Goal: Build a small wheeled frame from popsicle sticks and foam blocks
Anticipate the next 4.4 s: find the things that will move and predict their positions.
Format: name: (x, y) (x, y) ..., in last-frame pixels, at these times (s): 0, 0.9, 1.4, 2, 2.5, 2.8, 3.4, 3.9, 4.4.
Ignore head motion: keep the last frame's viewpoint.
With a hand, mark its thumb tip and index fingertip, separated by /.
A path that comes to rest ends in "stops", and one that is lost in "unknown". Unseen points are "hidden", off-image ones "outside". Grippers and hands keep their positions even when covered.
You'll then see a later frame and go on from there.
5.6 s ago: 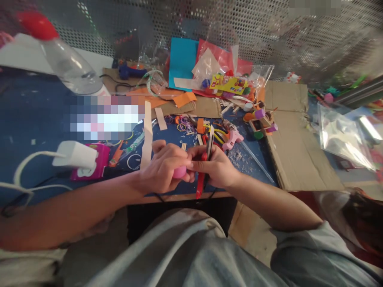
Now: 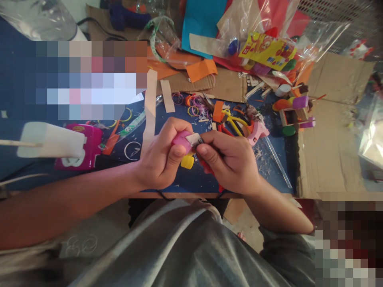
pink cylindrical cap: (183, 142) (179, 135) (184, 136) (183, 132) (183, 133) (181, 130) (184, 119) (186, 115) (184, 116)
red utility knife: (205, 158) (205, 154) (206, 160) (223, 153) (226, 159) (233, 165) (231, 165) (233, 173) (230, 167)
pink hot glue gun: (257, 129) (257, 129) (257, 129) (257, 129) (257, 129) (257, 129) (257, 129) (257, 129) (272, 137)
left hand: (186, 154)/(196, 138) (179, 143)/(190, 133) (190, 150)/(196, 135) (188, 149)/(189, 124) (190, 150)/(192, 126) (188, 144)/(191, 123) (191, 132)/(190, 109) (191, 123)/(191, 109) (194, 127)/(189, 111)
right hand: (190, 148)/(196, 159) (189, 148)/(199, 158) (185, 151)/(197, 161) (192, 150)/(203, 141) (218, 129)/(211, 158) (225, 126)/(219, 156) (209, 139)/(215, 143) (212, 150)/(209, 138) (254, 137)/(269, 139)

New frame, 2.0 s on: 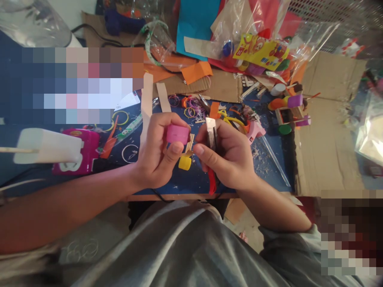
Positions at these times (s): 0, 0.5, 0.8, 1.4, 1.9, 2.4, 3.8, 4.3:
pink cylindrical cap: (178, 135) (178, 135) (175, 133) (179, 122) (181, 117) (179, 118) (177, 112) (183, 115)
red utility knife: (212, 155) (215, 161) hidden (229, 167) (231, 176) (227, 170) stops
pink hot glue gun: (254, 128) (254, 128) (254, 128) (254, 128) (254, 128) (268, 138) (335, 137) hidden
left hand: (182, 151)/(184, 126) (185, 152)/(186, 129) (183, 146)/(185, 125) (186, 134)/(184, 112) (186, 125)/(186, 112) (190, 129)/(184, 113) (185, 126)/(178, 106) (187, 130)/(183, 111)
right hand: (185, 152)/(198, 143) (210, 131)/(206, 159) (215, 128)/(214, 157) (206, 140)/(212, 144) (209, 151)/(206, 139) (250, 137)/(265, 139) (283, 133)/(279, 132) (278, 125)/(256, 129)

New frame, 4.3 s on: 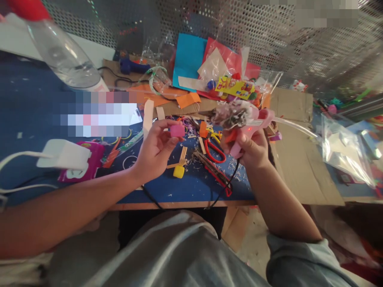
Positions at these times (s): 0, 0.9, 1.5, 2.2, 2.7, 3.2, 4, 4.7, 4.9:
pink cylindrical cap: (177, 131) (179, 139) (187, 152) (185, 148) (185, 148) (190, 155) stops
pink hot glue gun: (245, 121) (232, 135) (224, 143) (225, 139) (224, 139) (218, 143) stops
left hand: (181, 141)/(178, 128) (185, 149)/(181, 134) (190, 162)/(195, 150) (190, 156)/(194, 142) (189, 155)/(194, 141) (194, 165)/(201, 148) (192, 164)/(199, 148) (192, 167)/(200, 144) (192, 166)/(201, 144)

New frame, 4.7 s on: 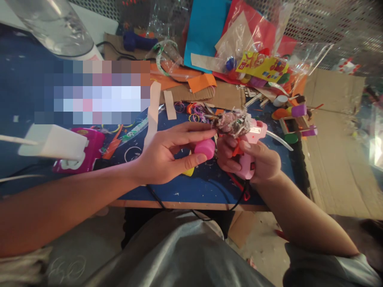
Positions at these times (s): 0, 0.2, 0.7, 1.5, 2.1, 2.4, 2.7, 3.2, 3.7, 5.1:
pink cylindrical cap: (205, 148) (205, 149) (204, 147) (201, 143) (199, 138) (186, 119) (186, 120) (191, 120) (194, 123) (193, 124)
pink hot glue gun: (244, 132) (244, 132) (254, 127) (256, 124) (257, 122) (275, 112) (270, 114) (262, 127) (252, 138) hidden
left hand: (206, 163)/(219, 134) (206, 163)/(221, 134) (206, 163)/(221, 133) (208, 158)/(216, 134) (206, 147)/(211, 125) (194, 125)/(194, 106) (192, 126)/(192, 107) (194, 133)/(191, 105) (199, 138)/(195, 115) (198, 139)/(198, 116)
right hand: (240, 143)/(232, 149) (242, 143)/(234, 149) (254, 134)/(243, 143) (253, 132)/(245, 140) (253, 128)/(245, 137) (268, 116)/(261, 126) (260, 118)/(256, 128) (250, 136)/(243, 141) (231, 154)/(234, 158) unknown

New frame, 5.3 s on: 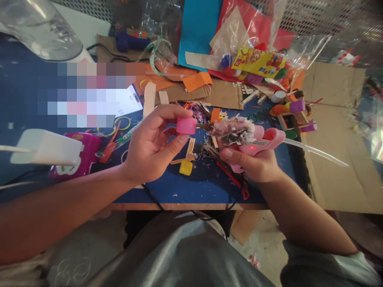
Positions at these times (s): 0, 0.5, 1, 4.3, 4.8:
right hand: (218, 151)/(221, 155) (218, 150)/(215, 144) (216, 153)/(212, 139) unknown

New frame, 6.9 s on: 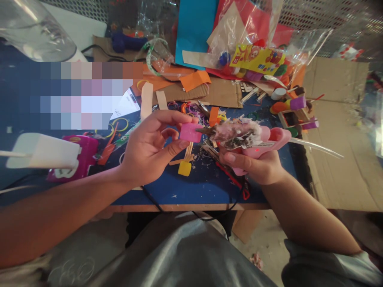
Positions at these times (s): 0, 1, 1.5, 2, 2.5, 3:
pink cylindrical cap: (190, 132) (189, 132) (191, 132) (192, 133) (191, 133) (186, 122)
pink hot glue gun: (250, 140) (252, 140) (253, 140) (252, 141) (256, 139) (269, 128)
left hand: (193, 145)/(190, 122) (192, 142)/(189, 122) (191, 146)/(190, 124) (190, 148)/(190, 125) (192, 147)/(185, 123) (187, 136)/(182, 113)
right hand: (219, 157)/(213, 148) (218, 157)/(216, 151) (215, 160)/(214, 153) (215, 156)/(212, 144) (216, 152)/(213, 139) (243, 142)/(236, 136)

